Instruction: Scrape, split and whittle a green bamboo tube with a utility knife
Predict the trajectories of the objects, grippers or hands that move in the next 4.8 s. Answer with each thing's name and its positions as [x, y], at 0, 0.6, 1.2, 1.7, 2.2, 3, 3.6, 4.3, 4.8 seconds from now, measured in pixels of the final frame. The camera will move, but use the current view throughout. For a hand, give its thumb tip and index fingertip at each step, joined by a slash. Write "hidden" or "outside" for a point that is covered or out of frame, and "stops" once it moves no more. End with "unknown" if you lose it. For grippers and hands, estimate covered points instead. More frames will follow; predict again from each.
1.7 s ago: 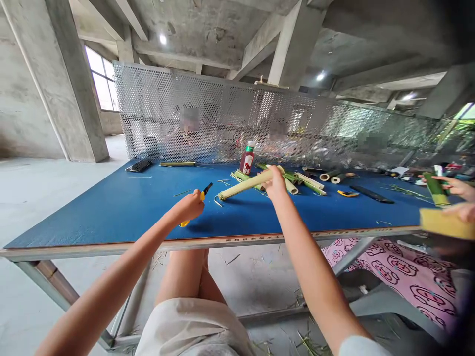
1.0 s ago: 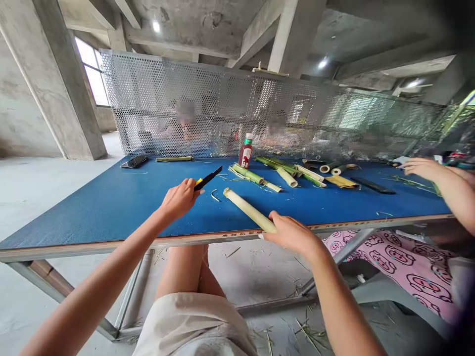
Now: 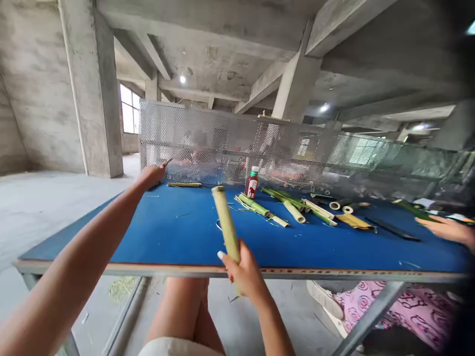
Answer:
pale green bamboo tube: [229, 237] [231, 235] [238, 229] [238, 231] [237, 221] [223, 209] [229, 205] [240, 201] [234, 203]
yellow and black utility knife: [188, 185] [167, 161] [209, 196] [176, 172] [204, 192] [179, 169] [199, 182] [194, 160] [208, 181]
right hand: [222, 246]/[227, 243] [225, 245]/[229, 248] [229, 234]/[231, 231] [226, 238]/[231, 235] [225, 228]/[230, 216] [212, 199]/[218, 200] [219, 200]/[222, 197] [229, 198]/[231, 196] [225, 199]/[227, 197]

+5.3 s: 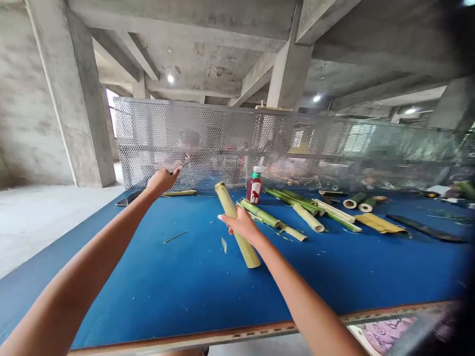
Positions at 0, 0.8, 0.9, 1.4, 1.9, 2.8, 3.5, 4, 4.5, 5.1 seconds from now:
pale green bamboo tube: [237, 224] [240, 224] [242, 225] [243, 227] [247, 230] [253, 238] [248, 235] [254, 233] [256, 257] [237, 236]
yellow and black utility knife: [171, 174] [206, 190] [206, 190] [195, 194] [186, 187] [173, 177] [213, 195] [224, 193] [168, 185] [195, 202]
left hand: [181, 169]/[170, 182] [219, 191]/[203, 194] [213, 187]/[199, 192] [207, 191]/[189, 199] unknown
right hand: [222, 218]/[228, 215] [229, 217]/[232, 215] [230, 220]/[233, 217] [230, 221]/[233, 216] [237, 226]/[240, 223] [239, 228]/[241, 225] [236, 229]/[240, 224] [242, 224]/[247, 222] [248, 240]/[253, 236] [224, 228]/[228, 224]

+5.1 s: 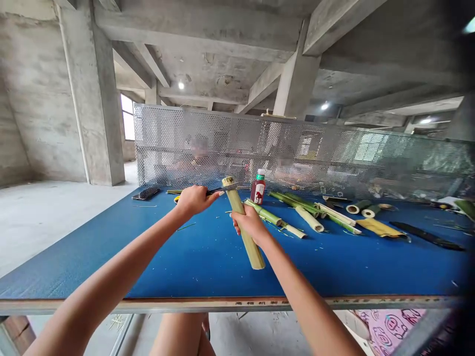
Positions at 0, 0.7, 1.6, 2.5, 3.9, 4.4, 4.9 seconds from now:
pale green bamboo tube: [243, 222] [257, 226] [236, 216] [231, 220] [246, 214] [226, 214] [226, 215]
yellow and black utility knife: [206, 193] [176, 176] [168, 176] hidden [185, 164] [177, 174] [193, 192]
left hand: [221, 194]/[204, 200] [190, 173]/[178, 184] [173, 171]/[171, 187] unknown
right hand: [231, 215]/[234, 213] [242, 218]/[245, 217] [223, 215]/[224, 208] [226, 211]/[230, 208] [236, 206]/[240, 206] [228, 213]/[230, 210] [212, 206]/[217, 206]

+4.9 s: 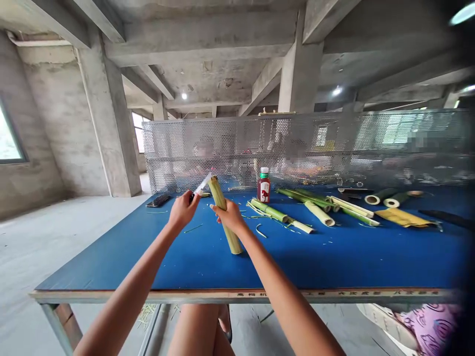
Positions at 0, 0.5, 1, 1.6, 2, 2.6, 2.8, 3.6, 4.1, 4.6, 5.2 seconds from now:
pale green bamboo tube: [225, 216] [203, 231] [220, 220] [228, 208] [231, 229] [228, 204] [211, 211] [216, 207] [218, 199] [220, 193] [220, 192]
yellow and black utility knife: [192, 197] [168, 208] [170, 211] [172, 216] [142, 241] [156, 230] [173, 243] [202, 245] [201, 242] [200, 238] [204, 242]
left hand: [199, 193]/[193, 204] [180, 204]/[172, 215] unknown
right hand: [212, 208]/[216, 208] [190, 224]/[192, 221] [207, 214]/[209, 209] [225, 211]/[215, 210] [232, 216]/[223, 207] [219, 204]/[223, 211] [206, 211]/[209, 215] [207, 198]/[209, 200] [206, 182]/[211, 187] [210, 181]/[216, 187] [210, 181]/[217, 187]

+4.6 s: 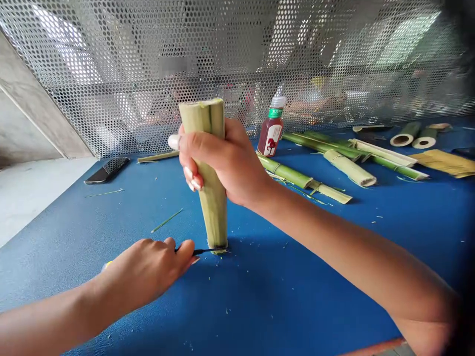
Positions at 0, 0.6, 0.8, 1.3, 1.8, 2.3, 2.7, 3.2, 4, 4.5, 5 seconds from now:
pale green bamboo tube: [210, 180] [209, 180] [204, 183] [204, 194] [232, 186] [234, 173] [213, 149] [210, 152] [210, 193] [230, 189] [229, 195]
yellow and black utility knife: [175, 253] [184, 257] [186, 258] [190, 258] [164, 215] [156, 190] [146, 180] [139, 183] [162, 157] [168, 172] [154, 187]
left hand: [189, 263]/[176, 266] [190, 261]/[181, 268] [193, 260]/[183, 267] [199, 262]/[189, 265] [175, 220]/[176, 221] [164, 193]/[165, 179] [152, 192]/[149, 176] [146, 186]/[149, 176] [160, 144]/[153, 162] [171, 181]/[173, 182] [171, 188]/[161, 193]
right hand: [164, 135]/[192, 157] [162, 135]/[197, 161] [156, 132]/[192, 158] [168, 149]/[190, 154] [230, 118]/[235, 132] [236, 132]/[234, 118] [213, 169]/[197, 115] [197, 168]/[204, 163] [197, 214]/[201, 204] [218, 201]/[222, 193] [217, 207]/[221, 199]

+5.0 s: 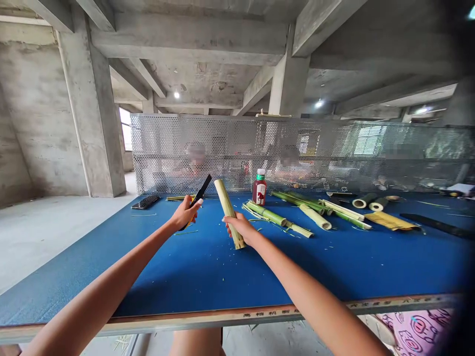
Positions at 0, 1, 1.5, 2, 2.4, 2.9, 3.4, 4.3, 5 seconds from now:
pale green bamboo tube: [230, 215] [225, 212] [228, 206] [223, 212] [226, 212] [237, 208] [231, 214] [237, 210] [239, 210]
yellow and black utility knife: [194, 202] [199, 202] [199, 197] [164, 183] [202, 204] [212, 194] [203, 188] [186, 174] [212, 189]
left hand: [202, 203]/[196, 206] [196, 194]/[187, 202] [204, 202]/[201, 196] [180, 181]/[172, 193] [212, 206]/[198, 210] [219, 195]/[206, 199] unknown
right hand: [223, 220]/[225, 217] [220, 223]/[223, 218] [223, 213]/[228, 211] [222, 223]/[224, 218] [221, 221]/[224, 219] [231, 218]/[233, 217] [227, 225]/[230, 223] [229, 216]/[232, 218] [233, 217]/[234, 217]

